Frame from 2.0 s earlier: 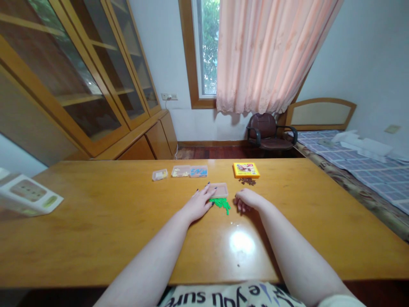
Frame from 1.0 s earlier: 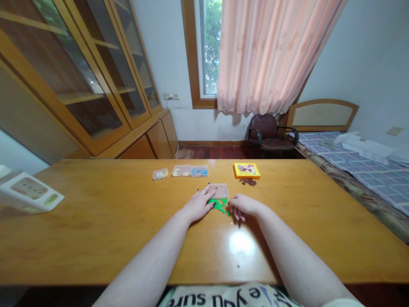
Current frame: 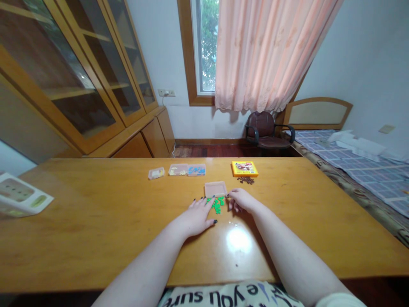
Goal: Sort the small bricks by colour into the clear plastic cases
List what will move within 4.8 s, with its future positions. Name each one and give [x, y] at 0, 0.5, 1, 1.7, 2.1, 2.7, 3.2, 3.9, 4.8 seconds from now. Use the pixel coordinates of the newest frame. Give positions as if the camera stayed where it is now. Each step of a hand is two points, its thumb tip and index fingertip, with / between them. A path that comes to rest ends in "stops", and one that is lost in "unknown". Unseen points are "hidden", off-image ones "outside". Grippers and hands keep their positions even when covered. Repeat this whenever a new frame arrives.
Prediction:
left hand: [214, 222]/[214, 199] [210, 210]/[208, 195] [206, 205]/[211, 191] [207, 201]/[209, 188] [208, 198]/[210, 186] [208, 196]/[205, 179] [213, 198]/[206, 185] [217, 197]/[208, 184] [215, 196]/[206, 180]
right hand: [228, 196]/[226, 198] [231, 188]/[229, 190] [226, 194]/[221, 187] [222, 196]/[220, 182] stops

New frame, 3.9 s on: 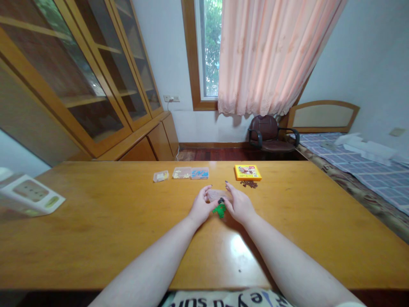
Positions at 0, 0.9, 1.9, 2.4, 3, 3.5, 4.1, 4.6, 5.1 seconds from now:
clear plastic case with hinged lid: [218, 195] [218, 195] [220, 193] [225, 197] [225, 198] [226, 198] [217, 186] stops
left hand: [221, 200]/[212, 187] [219, 199]/[210, 183] [220, 200]/[214, 186] [218, 202]/[213, 184] [215, 204]/[217, 189] [217, 203]/[218, 190] [212, 193]/[206, 181] [211, 197]/[208, 185] [203, 196]/[206, 196]
right hand: [224, 199]/[226, 183] [225, 197]/[225, 185] [230, 190]/[231, 182] [236, 187]/[232, 187] [236, 182]/[233, 184] [234, 184]/[232, 187] [226, 191]/[225, 188] [223, 194]/[220, 187] [226, 196]/[225, 198]

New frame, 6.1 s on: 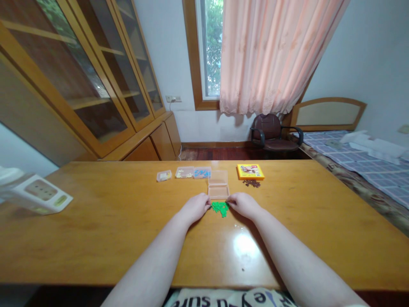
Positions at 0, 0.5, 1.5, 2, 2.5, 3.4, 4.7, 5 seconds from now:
small green brick: [211, 204] [211, 193] [211, 195] [211, 195] hidden hidden hidden hidden
small green brick: [226, 203] [226, 203] [226, 194] [226, 194] [226, 194] hidden hidden hidden
left hand: [209, 207]/[209, 207] [210, 194]/[212, 192] [210, 204]/[211, 206] [212, 201]/[211, 202] [212, 201]/[213, 200] [212, 205]/[212, 204] [213, 203]/[215, 200] [213, 205]/[214, 206]
right hand: [230, 204]/[227, 205] [229, 205]/[226, 205] [229, 200]/[227, 201] [231, 206]/[228, 206] [231, 206]/[228, 203] [231, 193]/[227, 192] [229, 204]/[226, 204] [229, 204]/[228, 205]

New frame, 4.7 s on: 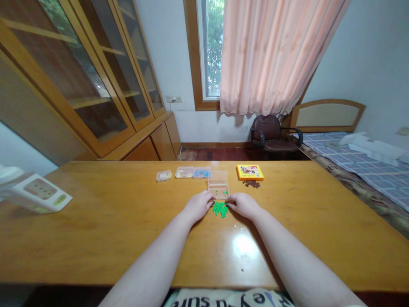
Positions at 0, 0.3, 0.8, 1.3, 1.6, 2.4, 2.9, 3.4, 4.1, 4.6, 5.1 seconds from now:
left hand: [212, 203]/[215, 200] [213, 205]/[214, 206] [211, 203]/[211, 204] [211, 206]/[212, 208] [211, 201]/[212, 202] [214, 205]/[217, 204] [213, 205]/[214, 205] [210, 205]/[213, 206] [210, 206]/[210, 207] [209, 207]/[209, 208] [208, 194]/[209, 192]
right hand: [228, 204]/[226, 205] [229, 204]/[227, 205] [229, 196]/[228, 197] [228, 200]/[226, 201] [228, 205]/[225, 205] [228, 199]/[227, 201] [226, 205]/[220, 202] stops

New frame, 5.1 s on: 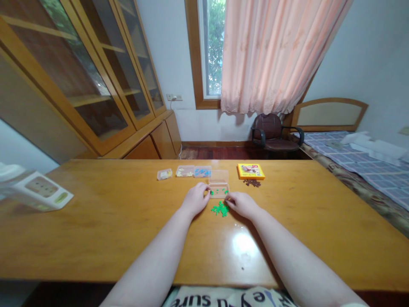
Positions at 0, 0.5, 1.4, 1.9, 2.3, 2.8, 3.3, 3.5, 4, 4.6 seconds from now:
left hand: [209, 193]/[210, 191] [212, 204]/[215, 203] [212, 204]/[216, 204] [209, 203]/[211, 205] [212, 203]/[211, 204] [211, 191]/[213, 189] [214, 207]/[215, 207] stops

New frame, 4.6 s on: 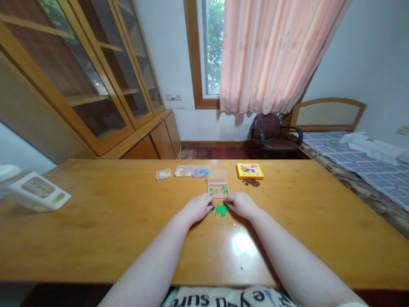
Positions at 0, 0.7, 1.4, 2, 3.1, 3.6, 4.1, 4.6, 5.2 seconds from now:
left hand: [211, 207]/[212, 208] [212, 206]/[211, 208] [210, 200]/[209, 200] [211, 209]/[210, 208] [211, 210]/[209, 209] [212, 205]/[210, 207] [210, 197]/[211, 194] [214, 212]/[215, 208] [213, 209]/[212, 209]
right hand: [226, 203]/[225, 204] [226, 203]/[226, 205] [227, 201]/[226, 203] [226, 202]/[227, 204] [225, 200]/[224, 201] [227, 200]/[225, 202] [228, 214]/[229, 208] [230, 211]/[228, 211] [230, 206]/[228, 207]

